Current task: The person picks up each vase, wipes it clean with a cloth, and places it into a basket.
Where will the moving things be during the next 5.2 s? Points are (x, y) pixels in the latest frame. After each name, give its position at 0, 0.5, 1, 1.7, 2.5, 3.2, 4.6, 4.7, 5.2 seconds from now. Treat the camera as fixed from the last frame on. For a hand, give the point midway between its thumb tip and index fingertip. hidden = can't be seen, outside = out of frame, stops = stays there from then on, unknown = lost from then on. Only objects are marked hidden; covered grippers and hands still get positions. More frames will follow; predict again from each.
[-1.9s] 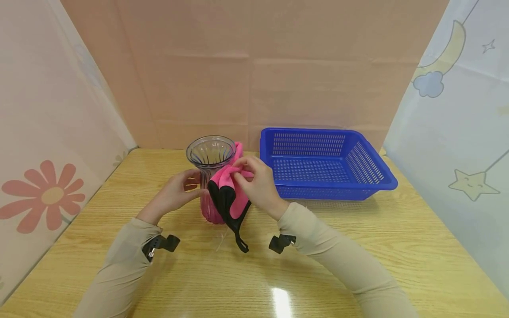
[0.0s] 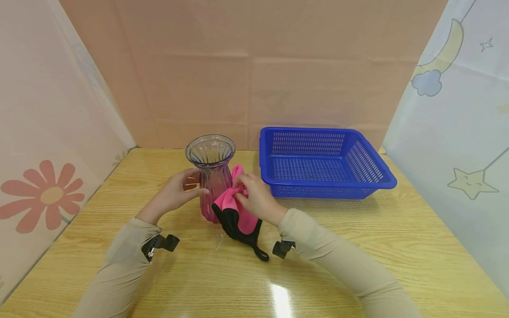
pink and black cloth: (238, 212) (239, 214) (239, 213) (233, 206) (229, 196) (231, 187) (231, 193) (232, 194) (232, 197)
right hand: (237, 194) (238, 196) (238, 196) (236, 185) (232, 173) (238, 165) (234, 172) (234, 173) (234, 178)

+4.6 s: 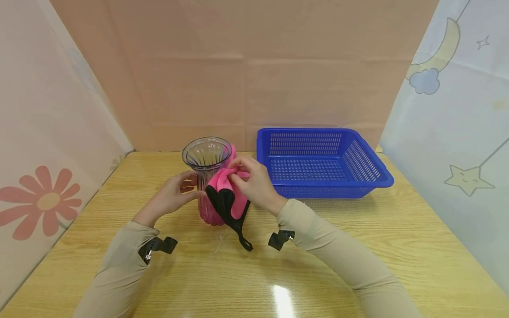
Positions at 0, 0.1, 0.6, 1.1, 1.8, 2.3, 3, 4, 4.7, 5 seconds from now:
pink and black cloth: (228, 194) (229, 195) (229, 199) (231, 203) (234, 209) (236, 212) (237, 214) (239, 217) (232, 203) (229, 192)
right hand: (231, 173) (230, 174) (231, 179) (233, 185) (234, 191) (236, 194) (237, 196) (237, 200) (234, 183) (234, 170)

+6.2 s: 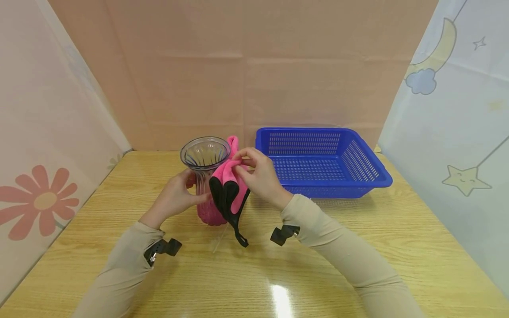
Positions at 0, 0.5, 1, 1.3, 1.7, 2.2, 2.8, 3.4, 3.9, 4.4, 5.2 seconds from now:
pink and black cloth: (229, 186) (228, 192) (227, 196) (228, 198) (229, 202) (233, 208) (235, 212) (236, 214) (231, 207) (227, 197) (230, 185)
right hand: (236, 165) (232, 171) (230, 176) (230, 178) (231, 182) (234, 188) (236, 193) (237, 194) (233, 186) (230, 175) (239, 163)

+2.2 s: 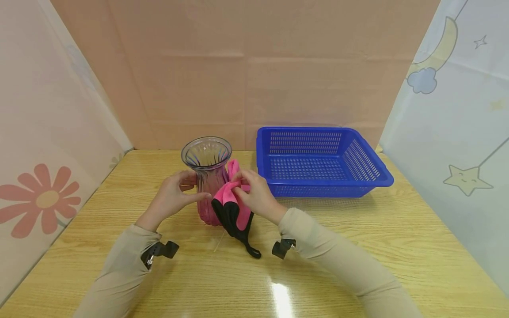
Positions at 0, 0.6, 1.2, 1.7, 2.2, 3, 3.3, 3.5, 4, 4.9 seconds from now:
pink and black cloth: (234, 208) (236, 211) (237, 213) (233, 206) (228, 196) (232, 184) (232, 182) (231, 183) (230, 190) (230, 201)
right hand: (235, 188) (237, 193) (238, 194) (235, 185) (232, 174) (240, 162) (241, 161) (240, 162) (235, 170) (232, 180)

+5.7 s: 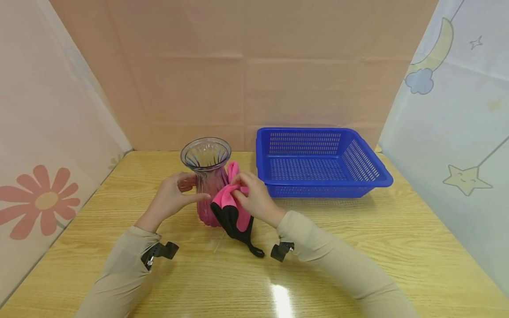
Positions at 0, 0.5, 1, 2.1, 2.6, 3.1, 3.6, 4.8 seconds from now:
pink and black cloth: (233, 209) (234, 210) (234, 211) (228, 191) (230, 185) (228, 191) (228, 200) (233, 212)
right hand: (235, 190) (236, 193) (235, 191) (235, 169) (238, 164) (233, 170) (230, 181) (233, 194)

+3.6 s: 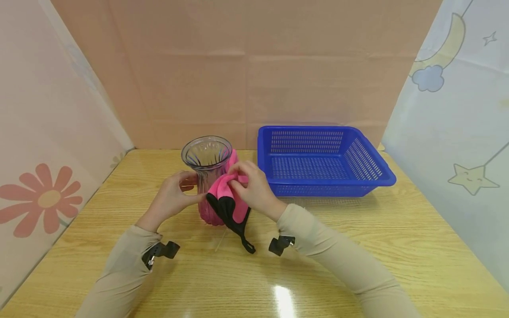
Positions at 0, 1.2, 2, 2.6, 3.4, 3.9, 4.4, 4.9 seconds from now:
pink and black cloth: (229, 199) (234, 211) (237, 214) (231, 205) (226, 193) (229, 186) stops
right hand: (232, 179) (235, 193) (236, 195) (233, 185) (231, 170) (236, 164) stops

